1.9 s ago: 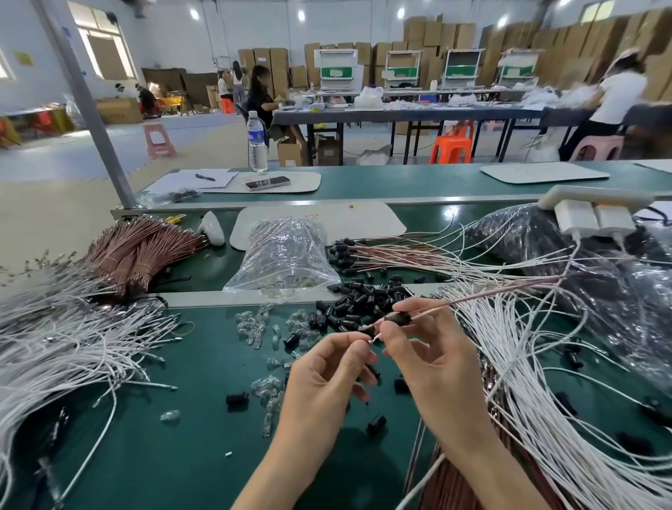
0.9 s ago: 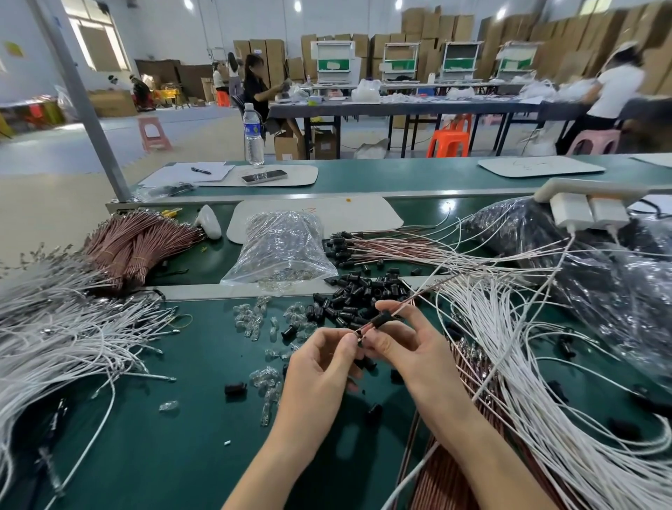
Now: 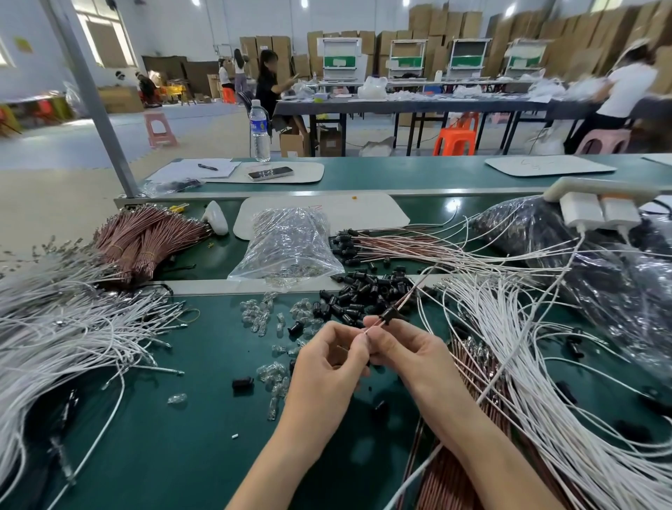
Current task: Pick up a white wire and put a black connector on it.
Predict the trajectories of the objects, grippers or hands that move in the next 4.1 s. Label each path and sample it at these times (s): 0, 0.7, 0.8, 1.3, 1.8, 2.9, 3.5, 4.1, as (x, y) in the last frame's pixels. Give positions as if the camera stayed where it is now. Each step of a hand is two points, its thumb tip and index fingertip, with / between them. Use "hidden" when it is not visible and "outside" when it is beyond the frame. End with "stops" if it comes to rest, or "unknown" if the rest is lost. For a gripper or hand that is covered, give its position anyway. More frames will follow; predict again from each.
black connector: (388, 313) (408, 310) (408, 310) (399, 316) (391, 318) (391, 321) stops
brown wire: (412, 291) (435, 292) (434, 293) (422, 297) (411, 302) (410, 305) stops
white wire: (436, 268) (445, 278) (445, 276) (427, 278) (421, 283) (423, 283) (421, 283) (415, 286)
clear plastic insert: hidden hidden hidden (310, 353) (365, 339) stops
left hand: (364, 335)/(371, 342) (272, 343)/(270, 344) (280, 343)/(277, 346) (333, 334)/(336, 330) (363, 345)/(368, 338) (358, 345)/(360, 340) (356, 349)/(358, 339) (358, 352)/(361, 341)
right hand: (371, 327)/(361, 315) (391, 320)/(377, 319) (391, 319)/(377, 319) (385, 326)/(372, 327) (373, 326)/(361, 333) (374, 329)/(360, 335) (372, 331)/(359, 337) (373, 337)/(357, 339)

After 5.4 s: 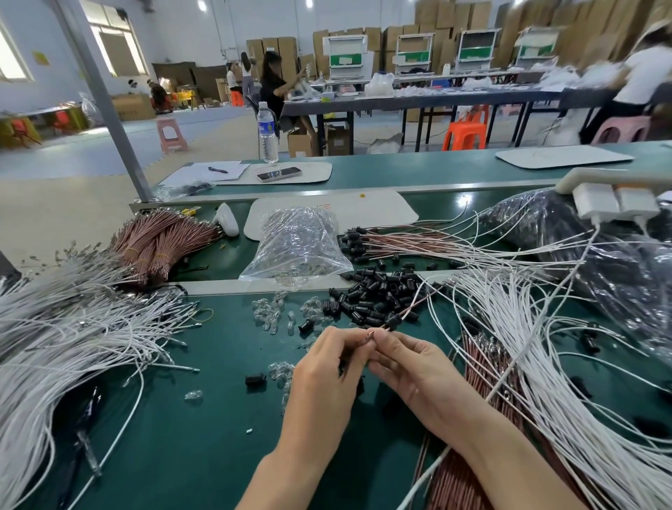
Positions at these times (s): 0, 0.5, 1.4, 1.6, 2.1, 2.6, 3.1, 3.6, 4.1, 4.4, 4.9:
black connector: (393, 321) (395, 321) (384, 322) (377, 330) (371, 332) (368, 327) (347, 333) (340, 334) (341, 339) (306, 320) hidden
brown wire: (414, 305) (414, 306) (413, 306) (412, 304) (413, 310) (418, 321) (419, 333) (416, 328) (420, 328) (385, 316) (381, 221)
white wire: (423, 282) (423, 284) (423, 282) (424, 280) (424, 282) (439, 285) (440, 291) (432, 292) (430, 291) (445, 289) (526, 198)
left hand: (370, 346)/(374, 337) (372, 349)/(372, 339) (367, 341)/(369, 334) (370, 343)/(373, 334) (364, 347)/(368, 328) (361, 333)/(361, 319) (365, 325)/(351, 340) (354, 327)/(355, 345) (352, 330)/(352, 358) (322, 306)/(335, 325) (289, 242)/(304, 240)
right hand: (375, 333)/(359, 333) (377, 335)/(363, 336) (393, 318)/(373, 312) (389, 322)/(369, 318) (377, 328)/(363, 330) (393, 320)/(385, 311) (379, 331)/(369, 326) (383, 332)/(370, 331) (385, 333)/(371, 333) (408, 317)/(395, 303) (482, 194)/(461, 193)

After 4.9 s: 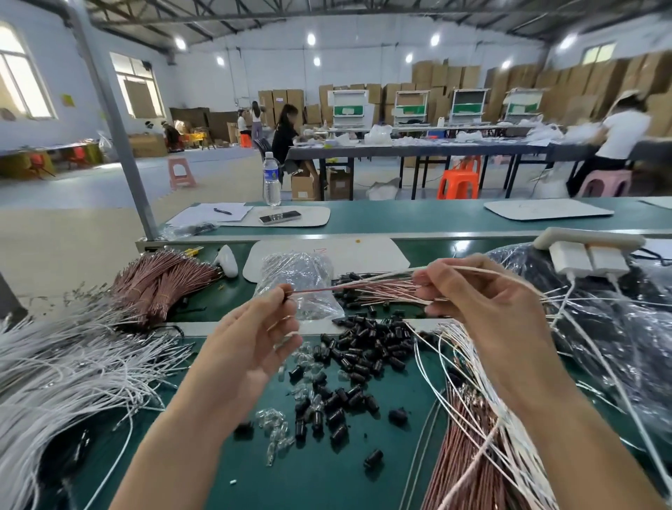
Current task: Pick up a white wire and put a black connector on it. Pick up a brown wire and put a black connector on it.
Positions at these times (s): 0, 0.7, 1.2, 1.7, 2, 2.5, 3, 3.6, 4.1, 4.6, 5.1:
white wire: (483, 270) (509, 342) hidden hidden hidden hidden hidden hidden hidden hidden hidden
brown wire: hidden hidden hidden hidden hidden (272, 374) (312, 362) (321, 370) (321, 370) (320, 372) (323, 378)
black connector: hidden (397, 417) (397, 417) (397, 417) (397, 417) (380, 432) (410, 357) (411, 361) (403, 362) (409, 363) (413, 368)
left hand: (282, 296)/(295, 295) (374, 350)/(367, 367) (417, 435)/(394, 424) (420, 426)/(414, 418) (374, 325)/(379, 314) (292, 364)/(297, 367) (314, 368)/(317, 364) (327, 373)/(327, 370) (328, 375)/(327, 370) (331, 380)/(332, 372) (336, 381)/(338, 378)
right hand: (444, 267)/(429, 263) (438, 339)/(430, 338) (443, 386)/(440, 380) (475, 381)/(462, 356) (467, 380)/(460, 370) (356, 450)/(364, 423) (417, 357)/(400, 355) (418, 353)/(398, 351) (415, 358)/(397, 359) (423, 355)/(392, 359) (429, 358)/(395, 362)

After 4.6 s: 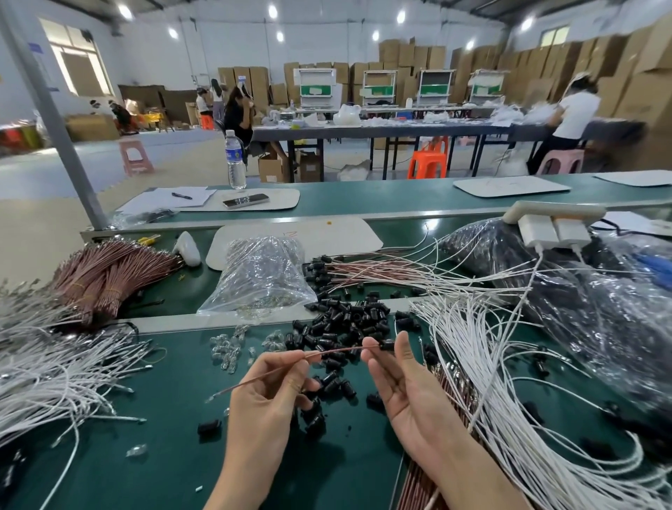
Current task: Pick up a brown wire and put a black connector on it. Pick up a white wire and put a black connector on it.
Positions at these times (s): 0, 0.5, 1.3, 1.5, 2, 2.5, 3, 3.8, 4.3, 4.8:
brown wire: (292, 363) (296, 369) (334, 377) (349, 359) (361, 361) (486, 334) (495, 335) (472, 338) (462, 343) (441, 346)
black connector: (386, 346) (391, 350) (345, 373) (370, 355) (358, 359) (459, 329) (467, 329) (433, 331) (422, 337) (400, 343)
white wire: hidden hidden hidden hidden hidden hidden hidden (214, 364) (233, 369) (241, 380)
left hand: (305, 370)/(305, 362) (310, 371)/(311, 368) (334, 382)/(335, 372) (308, 368)/(307, 361) (320, 380)/(324, 374) (387, 388)/(393, 378) (421, 369)/(431, 366) (206, 376)/(217, 336) (338, 421)/(349, 399) (327, 370)/(328, 364)
right hand: (401, 337)/(368, 343) (407, 340)/(372, 346) (351, 376)/(338, 360) (375, 362)/(364, 345) (363, 367)/(350, 350) (464, 332)/(464, 309) (473, 330)/(470, 310) (441, 337)/(439, 315) (428, 341)/(418, 323) (407, 351)/(402, 330)

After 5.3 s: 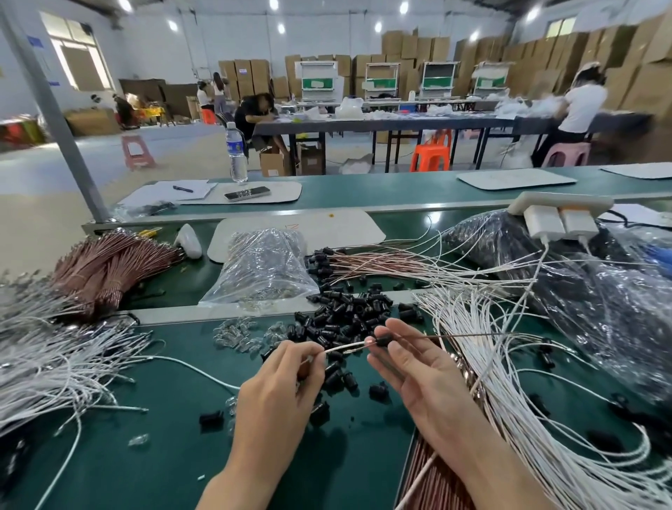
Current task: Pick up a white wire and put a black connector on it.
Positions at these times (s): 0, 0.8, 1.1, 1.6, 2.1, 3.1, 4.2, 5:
brown wire: (422, 336) (417, 359) (410, 358) (416, 346) (371, 343) (387, 343) (407, 347) (414, 348)
black connector: (383, 341) (351, 362) (350, 357) (348, 368) (309, 351) (334, 355) (356, 358) (360, 356)
white wire: (226, 385) (230, 389) (231, 389) (239, 394) (335, 343) (435, 336) (471, 351) (439, 327)
left hand: (321, 359)/(320, 359) (339, 366)/(340, 358) (346, 376)/(342, 344) (342, 377)/(346, 362) (298, 360)/(302, 342) (325, 370)/(335, 357) (330, 366)/(336, 372) (331, 365)/(340, 376)
right hand: (389, 348)/(381, 325) (359, 361)/(345, 349) (361, 356)/(351, 348) (364, 355)/(357, 350) (469, 311)/(462, 313) (351, 362)/(338, 353) (367, 348)/(352, 340) (372, 347)/(357, 339)

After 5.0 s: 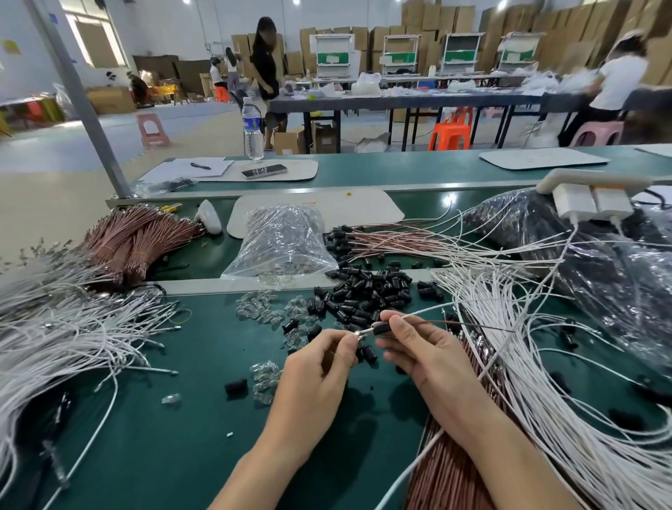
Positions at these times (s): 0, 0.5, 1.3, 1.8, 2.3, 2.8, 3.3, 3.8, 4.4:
brown wire: (436, 322) (433, 325) (442, 325) (437, 320) (434, 321) (442, 319) (448, 318) stops
black connector: (381, 328) (382, 330) (380, 333) (376, 336) (374, 339) (389, 336) (398, 336) (408, 329) (410, 325)
white wire: (462, 302) (463, 307) (466, 319) (467, 313) (464, 313) (469, 314) (468, 315) (476, 316) (476, 314)
left hand: (353, 335)/(361, 347) (348, 336)/(356, 353) (348, 340)/(358, 345) (346, 336)/(354, 354) (349, 339)/(354, 357) (357, 340)/(364, 352) (346, 342)/(350, 343) (292, 363)/(295, 333) (337, 316)/(343, 303)
right hand: (393, 319)/(378, 312) (393, 322)/(378, 315) (392, 321)/(376, 317) (388, 321)/(375, 320) (381, 321)/(372, 326) (371, 341)/(367, 332) (369, 342)/(371, 331) (384, 336)/(380, 320) (385, 330)/(384, 315)

